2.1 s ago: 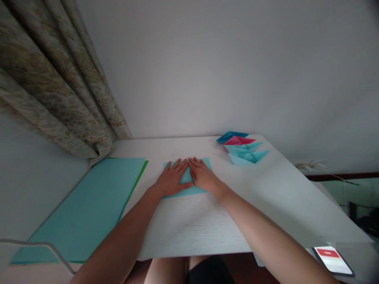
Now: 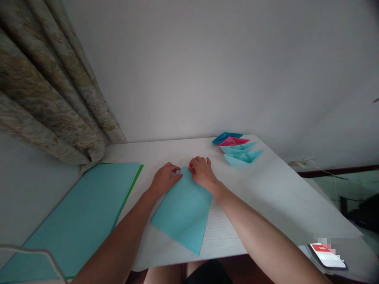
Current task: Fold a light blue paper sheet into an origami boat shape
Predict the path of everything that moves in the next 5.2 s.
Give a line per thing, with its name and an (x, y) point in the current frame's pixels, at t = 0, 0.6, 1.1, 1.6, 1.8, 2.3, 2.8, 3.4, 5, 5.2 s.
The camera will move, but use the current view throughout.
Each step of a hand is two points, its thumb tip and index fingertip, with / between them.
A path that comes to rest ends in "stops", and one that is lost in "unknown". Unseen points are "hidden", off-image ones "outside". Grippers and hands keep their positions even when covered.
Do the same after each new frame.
light blue folded paper sheet: (184, 207) (191, 207) (186, 214) (194, 214) (197, 211) (199, 204) (205, 194) (206, 192) (182, 168) (182, 167)
left hand: (180, 174)/(180, 170) (181, 172)/(181, 168) (182, 167)/(183, 171) (182, 169)/(182, 172) (183, 169)/(181, 173) (185, 173)/(182, 178) (184, 191)/(180, 193) (179, 210)/(177, 209) (173, 163)/(173, 162) (173, 162)/(172, 160)
right hand: (192, 167)/(190, 167) (192, 167)/(190, 168) (186, 167)/(183, 170) (187, 168)/(184, 169) (187, 167)/(184, 169) (193, 163)/(189, 165) (202, 155)/(199, 157) (206, 153)/(203, 155) (193, 158)/(194, 161) (190, 164)/(191, 161)

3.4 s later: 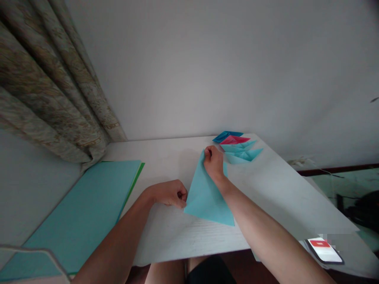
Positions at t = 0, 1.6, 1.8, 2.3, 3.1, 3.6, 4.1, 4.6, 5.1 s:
light blue folded paper sheet: (208, 189) (184, 166) (183, 165) (182, 170) (184, 168) (188, 166) (187, 164) (186, 160) (186, 165)
left hand: (182, 207)/(179, 206) (175, 161)/(174, 160) (174, 160)/(174, 158) (175, 163)/(174, 159) (175, 161)/(174, 159) (178, 162)/(180, 163) (178, 162)/(182, 172) (177, 160)/(178, 166) (173, 168)/(170, 165)
right hand: (207, 151)/(205, 153) (194, 156)/(195, 159) (191, 162)/(192, 159) (193, 165)/(192, 161) (202, 152)/(196, 152) (199, 156)/(199, 150) (198, 156)/(199, 146) (199, 155)/(201, 159) (198, 159)/(200, 163)

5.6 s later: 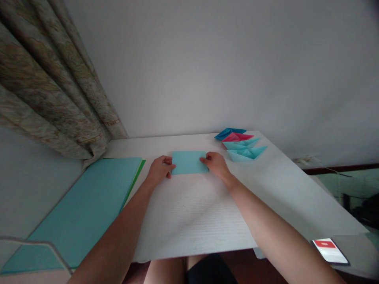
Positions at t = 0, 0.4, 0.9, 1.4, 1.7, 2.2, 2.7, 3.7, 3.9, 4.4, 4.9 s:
left hand: (177, 166)/(173, 161) (176, 167)/(174, 160) (176, 164)/(173, 161) (174, 165)/(172, 160) (174, 166)/(172, 159) (174, 166)/(172, 159) (173, 169)/(170, 164) (172, 169)/(168, 172) (172, 169)/(168, 172) (173, 167)/(170, 166) (173, 173)/(169, 162)

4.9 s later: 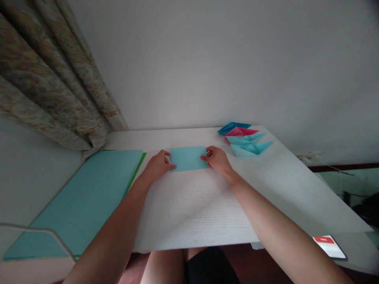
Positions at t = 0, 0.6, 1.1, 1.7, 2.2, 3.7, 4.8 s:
left hand: (175, 166)/(171, 156) (174, 169)/(177, 154) stops

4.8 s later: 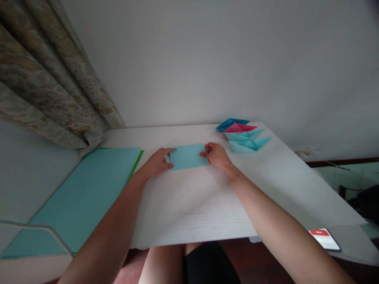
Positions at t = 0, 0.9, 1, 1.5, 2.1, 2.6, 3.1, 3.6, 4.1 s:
left hand: (172, 165)/(176, 150) (173, 165)/(179, 165) (173, 165)/(179, 165) (172, 165)/(179, 164) (175, 165)/(178, 165) (173, 166)/(177, 166) (166, 170)/(190, 164) (167, 168)/(189, 162) (178, 163)/(184, 152)
right hand: (200, 155)/(203, 152) (201, 159)/(203, 152) (201, 159)/(203, 152) (201, 160)/(203, 151) (201, 160)/(204, 152) (201, 160)/(207, 141) (201, 160)/(203, 143) (193, 164)/(182, 156) (193, 166)/(181, 153)

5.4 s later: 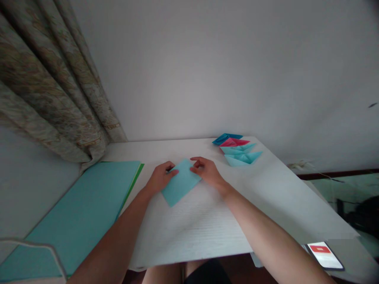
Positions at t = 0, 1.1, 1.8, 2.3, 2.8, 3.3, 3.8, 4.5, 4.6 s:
light blue folded paper sheet: (181, 181) (181, 169) (182, 160) (181, 157) (184, 153) (185, 152) (178, 165) (184, 182) (184, 183)
left hand: (178, 170)/(175, 172) (177, 164)/(178, 163) (179, 169)/(181, 168) (179, 169)/(180, 168) (178, 169)/(178, 173) (180, 168)/(180, 169) (167, 158)/(168, 158) (178, 164)/(177, 165) (178, 164)/(178, 166)
right hand: (190, 169)/(189, 161) (191, 162)/(193, 168) (189, 165)/(196, 173) (188, 168)/(194, 178) (190, 168)/(195, 176) (189, 168)/(191, 177) (186, 180)/(192, 188) (192, 161)/(200, 172) (192, 161)/(198, 171)

